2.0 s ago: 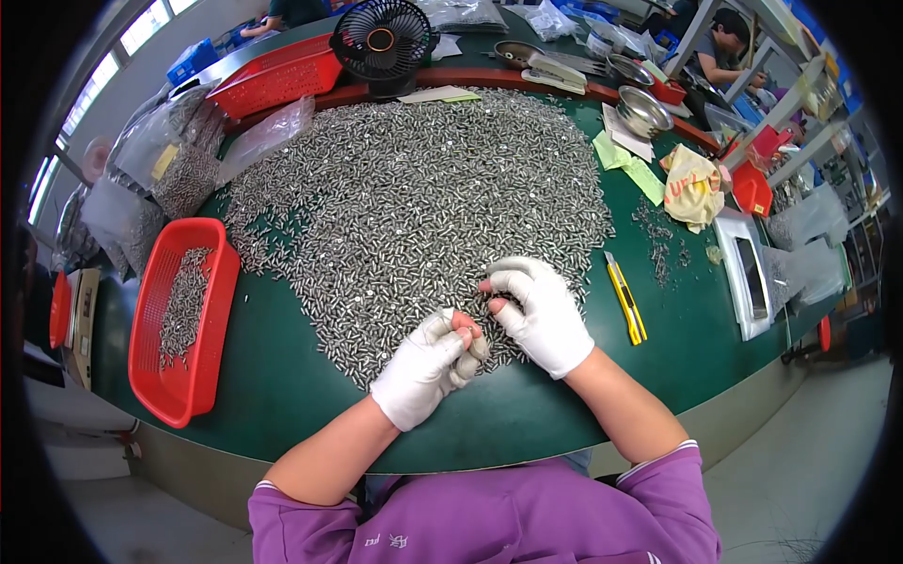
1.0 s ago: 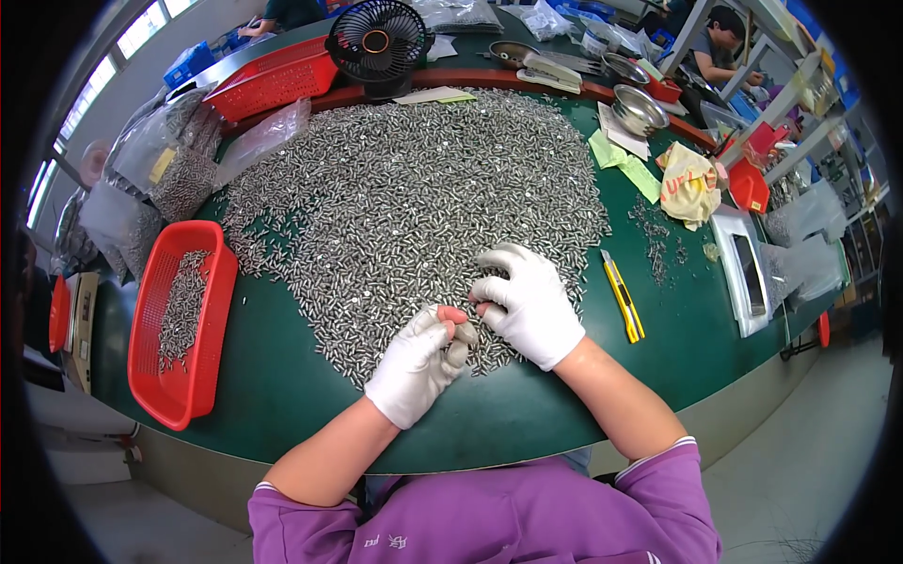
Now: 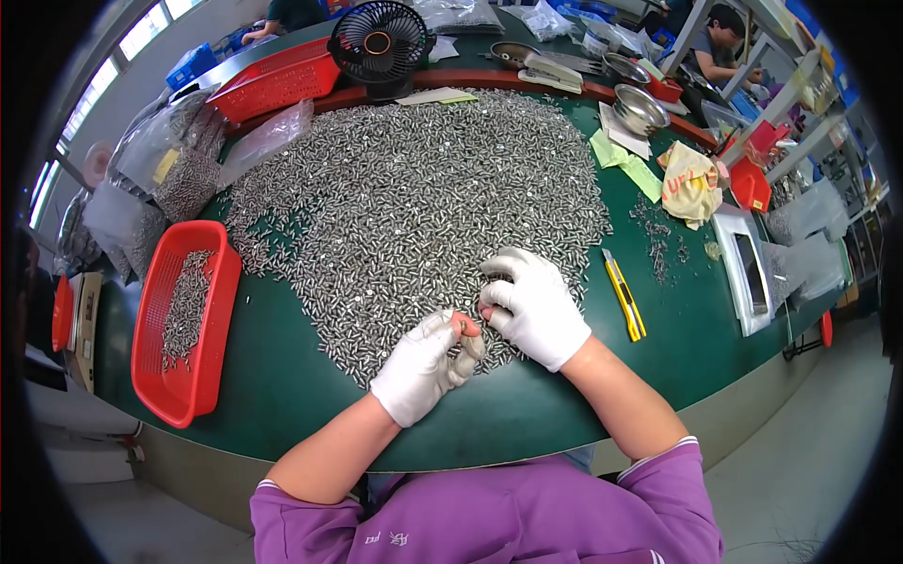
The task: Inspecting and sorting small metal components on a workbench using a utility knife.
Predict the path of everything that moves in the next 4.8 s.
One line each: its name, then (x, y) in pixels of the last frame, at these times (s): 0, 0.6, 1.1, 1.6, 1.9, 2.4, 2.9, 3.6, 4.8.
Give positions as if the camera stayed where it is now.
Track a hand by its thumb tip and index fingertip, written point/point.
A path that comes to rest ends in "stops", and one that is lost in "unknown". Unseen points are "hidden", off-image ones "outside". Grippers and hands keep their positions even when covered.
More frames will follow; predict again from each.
small metal pin: hidden hidden hidden (482, 312) (474, 313) (464, 329) hidden hidden hidden
left hand: (456, 321)/(468, 330) (439, 308)/(459, 308) (440, 309)/(457, 312) (447, 318)/(460, 320) (455, 323)/(467, 328) (460, 325)/(467, 333) (461, 330)/(472, 331) (459, 326)/(466, 330) (469, 327)/(473, 332)
right hand: (489, 312)/(488, 302) (488, 311)/(488, 303) (484, 314)/(487, 306) (496, 310)/(498, 303) (485, 317)/(486, 308) (509, 291)/(510, 276) (489, 313)/(493, 301) (514, 288)/(517, 275) (480, 330)/(486, 317)

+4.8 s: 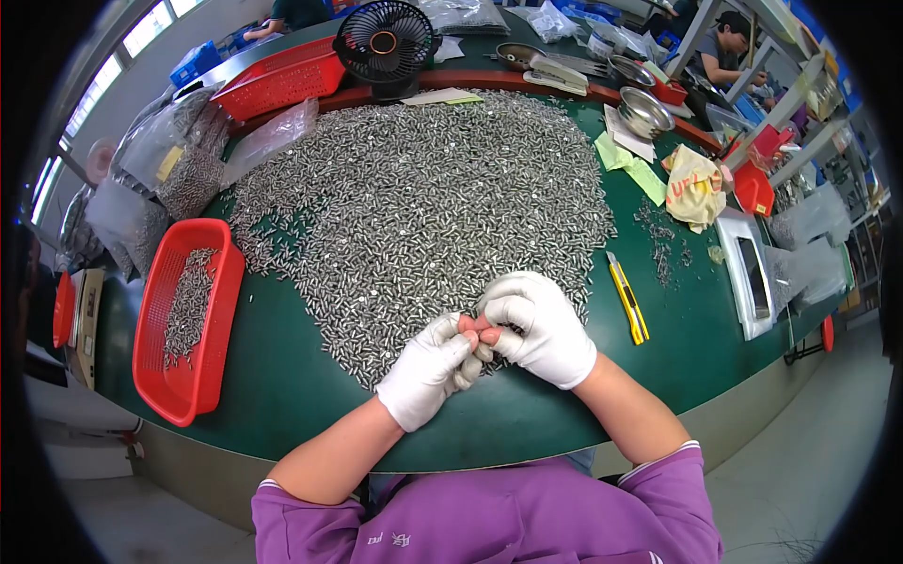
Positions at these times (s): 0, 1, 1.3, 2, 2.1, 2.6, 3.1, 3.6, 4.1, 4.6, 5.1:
small metal pin: hidden hidden hidden hidden hidden hidden hidden hidden (492, 296) (476, 335) (475, 338)
right hand: (484, 332)/(491, 319) (512, 292)/(517, 288) (506, 297)/(508, 291) (507, 295)/(508, 284) (506, 296)/(509, 287) (482, 337)/(484, 322) (511, 290)/(509, 279) (506, 293)/(510, 284) (496, 301)/(503, 289) (483, 340)/(494, 320) (477, 350)/(481, 329)

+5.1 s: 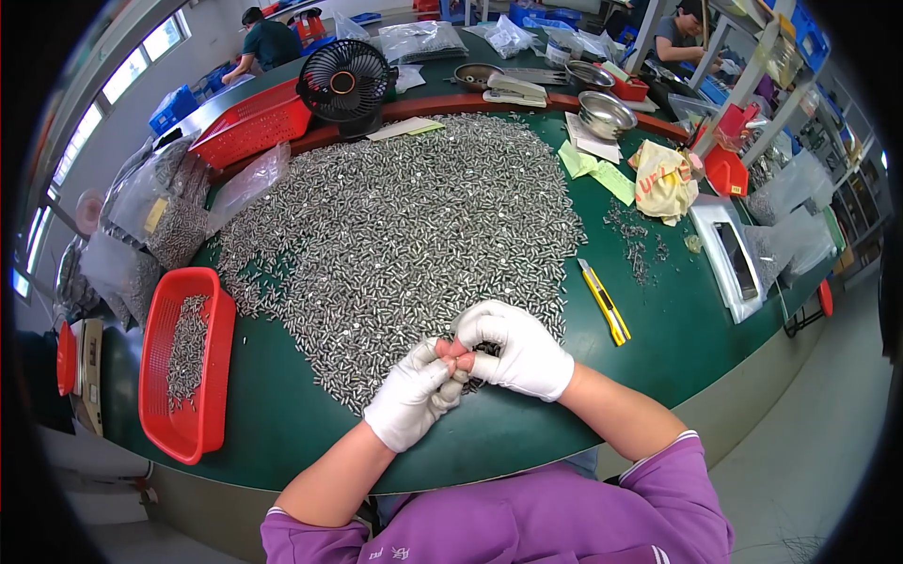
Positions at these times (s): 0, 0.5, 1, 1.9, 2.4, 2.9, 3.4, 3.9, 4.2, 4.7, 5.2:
small metal pin: hidden hidden hidden hidden (489, 304) (457, 351) (456, 353) (450, 354) hidden hidden hidden
small metal pin: hidden hidden hidden hidden hidden hidden hidden hidden (478, 314) (458, 353) (448, 351)
left hand: (448, 363)/(450, 356) (450, 361)/(452, 353) (442, 350)/(448, 354) (442, 350)/(452, 356) (438, 346)/(454, 349) (451, 357)/(453, 349) (447, 349)/(457, 354) (442, 346)/(451, 356) (441, 345)/(457, 348) (454, 356)/(460, 356) (439, 344)/(455, 359)
right hand: (458, 369)/(459, 349) (459, 366)/(459, 348) (462, 355)/(461, 339) (512, 304)/(513, 298) (496, 308)/(495, 302) (461, 355)/(460, 343) (463, 356)/(458, 344) (495, 310)/(498, 304) (484, 315)/(486, 305) (462, 357)/(461, 344) (493, 307)/(498, 301)

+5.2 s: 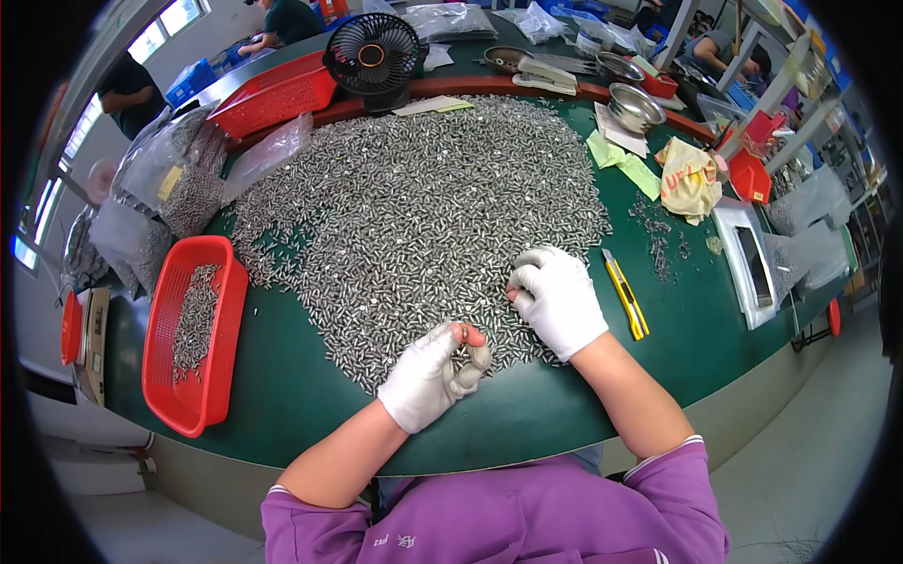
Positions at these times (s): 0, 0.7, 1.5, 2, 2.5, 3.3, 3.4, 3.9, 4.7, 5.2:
left hand: (457, 326)/(473, 343) (457, 335)/(463, 342) (461, 340)/(464, 328) (462, 335)/(466, 336) (458, 327)/(464, 337) (468, 339)/(469, 336) (469, 343)/(468, 340) (464, 337)/(460, 342) (450, 330)/(458, 331) (452, 339)/(460, 341)
right hand: (513, 292)/(518, 286) (511, 299)/(518, 288) (468, 343)/(466, 326) (475, 343)/(478, 326) (503, 303)/(505, 294) (477, 340)/(482, 324) (475, 347)/(478, 332) (471, 346)/(469, 328) (475, 344)/(474, 326) (479, 354)/(477, 336)

